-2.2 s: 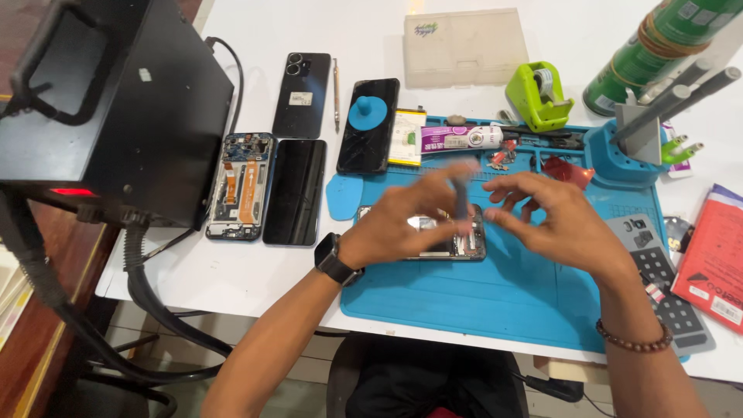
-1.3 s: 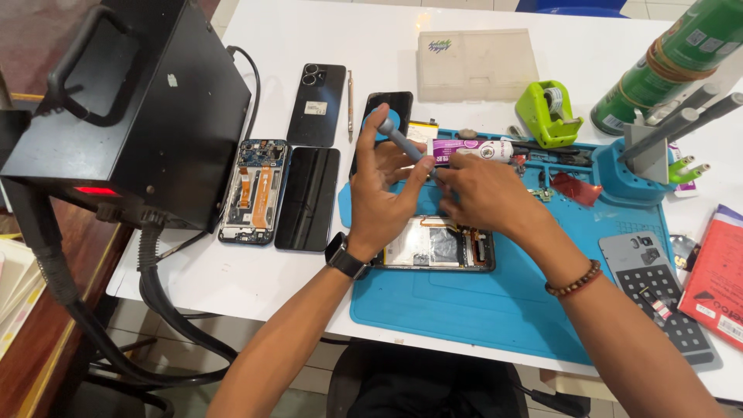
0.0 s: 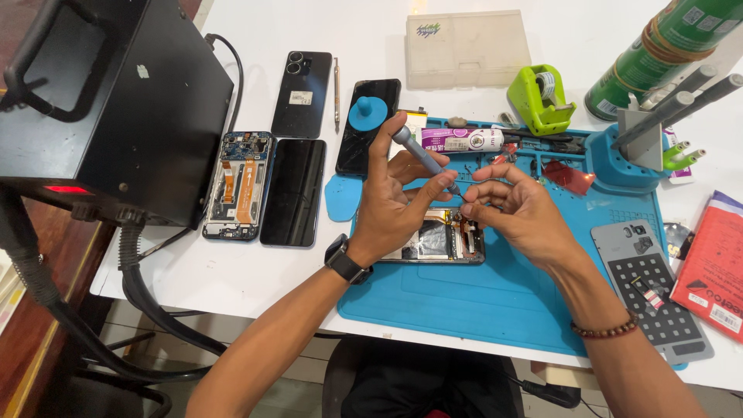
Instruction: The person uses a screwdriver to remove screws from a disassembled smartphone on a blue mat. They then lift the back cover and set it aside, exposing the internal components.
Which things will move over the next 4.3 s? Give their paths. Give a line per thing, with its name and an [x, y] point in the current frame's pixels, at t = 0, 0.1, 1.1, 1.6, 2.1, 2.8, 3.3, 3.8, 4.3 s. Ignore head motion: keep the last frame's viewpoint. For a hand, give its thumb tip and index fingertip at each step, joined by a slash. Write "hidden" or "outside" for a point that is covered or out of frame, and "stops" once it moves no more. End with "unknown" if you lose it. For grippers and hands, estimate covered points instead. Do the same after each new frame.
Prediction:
blue-grey precision screwdriver: [425, 159] [425, 159] [477, 168] [485, 165] [483, 173] [481, 166] [480, 175] [483, 176] [402, 116]
left hand: [445, 182]/[402, 113] [446, 182]/[403, 114] [477, 194]/[490, 125] [481, 194]/[500, 120] [480, 200]/[506, 140] [485, 194]/[498, 127] [479, 206]/[501, 139] [485, 200]/[509, 139] [424, 133]/[381, 73]
right hand: [471, 207]/[474, 180] [471, 207]/[474, 180] [482, 211]/[483, 183] [482, 212]/[484, 182] [480, 205]/[488, 163] [497, 208]/[497, 148] [472, 272]/[475, 186] [468, 270]/[478, 180] [461, 200]/[459, 191]

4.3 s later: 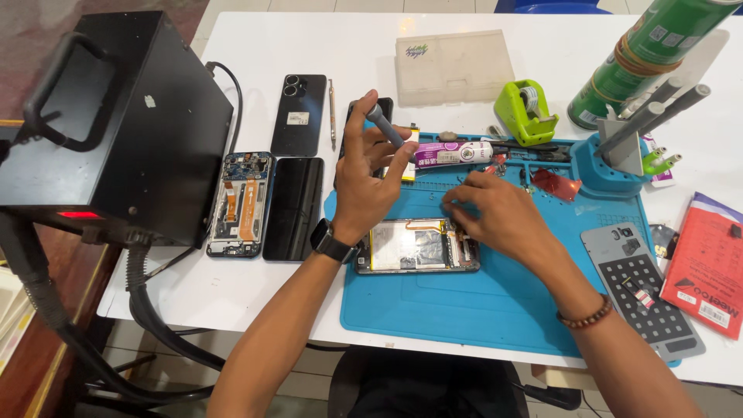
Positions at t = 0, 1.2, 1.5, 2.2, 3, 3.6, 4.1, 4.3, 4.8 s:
blue-grey precision screwdriver: [391, 134] [407, 148] [431, 161] [440, 168] [447, 170] [488, 222] [490, 229] stops
left hand: [413, 148]/[369, 95] [428, 163]/[381, 103] [449, 180]/[410, 116] [457, 189]/[420, 124] [461, 200]/[432, 127] [485, 251]/[500, 182] [483, 255]/[508, 197] stops
right hand: [452, 211]/[450, 201] [470, 212]/[480, 206] [482, 218]/[485, 203] [475, 224]/[479, 199] [477, 221]/[480, 194] [494, 267]/[491, 228] [495, 268]/[494, 232] [496, 268]/[495, 234] [497, 269]/[498, 236]

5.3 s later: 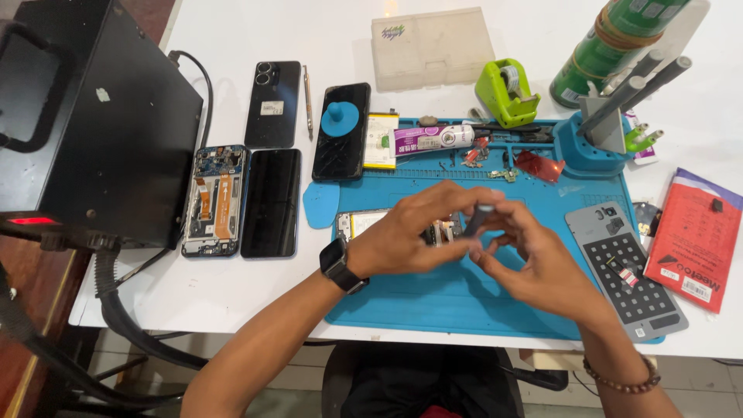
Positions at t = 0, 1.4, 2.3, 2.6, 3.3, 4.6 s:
blue-grey precision screwdriver: [475, 223] [479, 233] [370, 126] [348, 118] [408, 155] [448, 182]
left hand: [471, 245]/[496, 190] [476, 260]/[510, 201] [394, 140]/[335, 86] [379, 129]/[308, 80] [433, 176]/[380, 110] [455, 213]/[452, 143]
right hand: [472, 257]/[477, 213] [468, 268]/[474, 240] [415, 192]/[413, 184] [417, 186]/[417, 180] [465, 208]/[473, 188] [468, 226]/[466, 197]

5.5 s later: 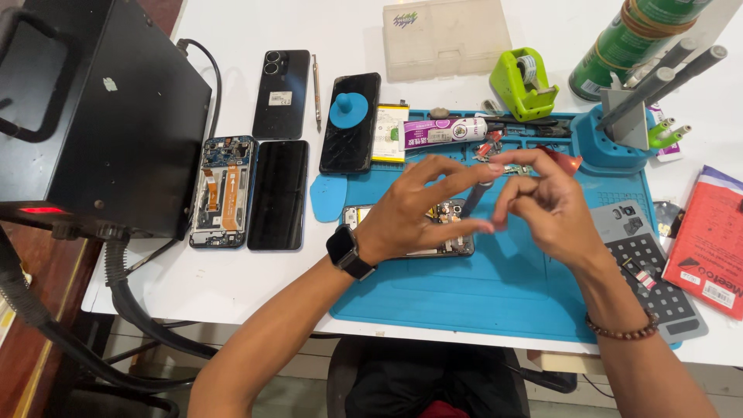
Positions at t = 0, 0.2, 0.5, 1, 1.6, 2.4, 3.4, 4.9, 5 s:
blue-grey precision screwdriver: [474, 199] [474, 198] [477, 200] [478, 198] [400, 133] [386, 122] [427, 149] [469, 174] [471, 172]
left hand: [484, 223]/[495, 169] [474, 221]/[492, 168] [479, 226]/[496, 168] [481, 230]/[500, 168] [429, 156]/[376, 94] [408, 133]/[350, 80] [448, 167]/[406, 99] [471, 204]/[477, 134] [471, 205]/[482, 136]
right hand: [506, 203]/[492, 157] [509, 215]/[491, 165] [506, 203]/[496, 161] [465, 269]/[473, 199] [463, 220]/[461, 189] [426, 180]/[437, 179] [469, 202]/[475, 174] [488, 214]/[481, 181] [488, 213]/[482, 180]

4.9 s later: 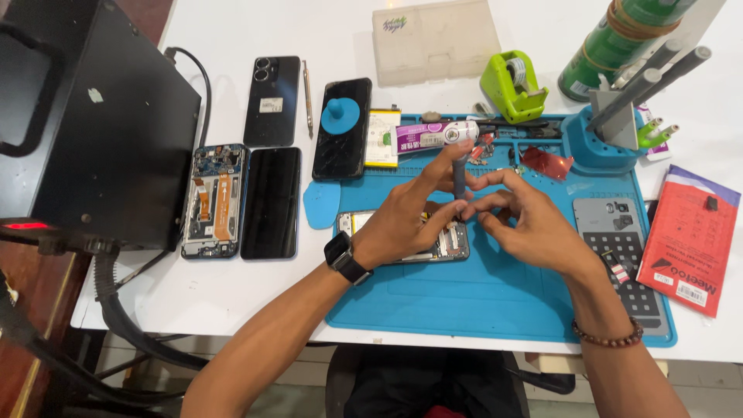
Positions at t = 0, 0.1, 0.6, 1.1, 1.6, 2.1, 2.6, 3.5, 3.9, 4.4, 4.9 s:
blue-grey precision screwdriver: [459, 180] [461, 179] [471, 191] [472, 197] [468, 193] [464, 186] [450, 187] [460, 198] stops
left hand: [462, 210]/[465, 141] [462, 211]/[470, 143] [465, 217]/[483, 161] [475, 216]/[490, 161] [474, 221]/[483, 154] [470, 212]/[476, 144] [464, 220]/[448, 142] [468, 231]/[464, 151] [472, 225]/[462, 155] [471, 234]/[471, 151] [475, 233]/[469, 153]
right hand: [480, 218]/[472, 186] [480, 218]/[473, 185] [477, 219]/[474, 165] [458, 218]/[476, 155] [464, 239]/[468, 167] [462, 273]/[465, 166] [464, 277]/[466, 170] [462, 272]/[464, 171] [462, 269]/[462, 169] [465, 272]/[462, 172] [464, 268]/[467, 168]

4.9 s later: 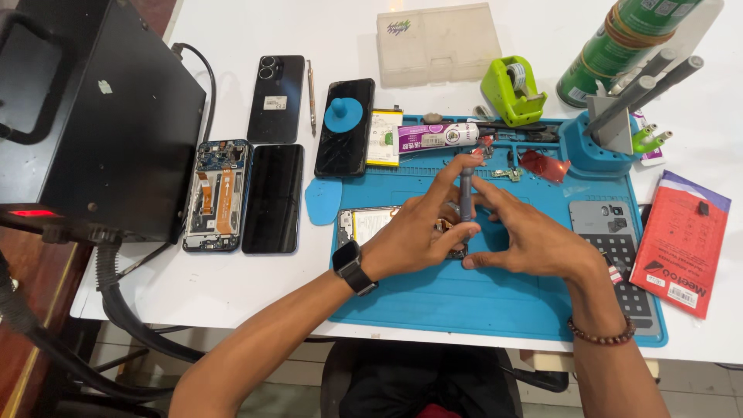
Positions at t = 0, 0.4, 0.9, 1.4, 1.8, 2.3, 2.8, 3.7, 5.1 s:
blue-grey precision screwdriver: [466, 200] [461, 203] [452, 205] [421, 186] [404, 175] [399, 172] [391, 176] stops
left hand: [476, 232]/[472, 153] [466, 236]/[469, 155] [464, 236]/[456, 162] [449, 209]/[403, 145] [430, 193]/[376, 133] [424, 190]/[373, 130] [415, 186]/[361, 136] stops
right hand: [464, 268]/[468, 169] [462, 268]/[468, 169] [461, 267]/[460, 170] [472, 270]/[465, 230] [468, 268]/[466, 257] [473, 268]/[474, 259] [481, 252]/[493, 246] [469, 268]/[475, 261] [464, 266]/[469, 234]

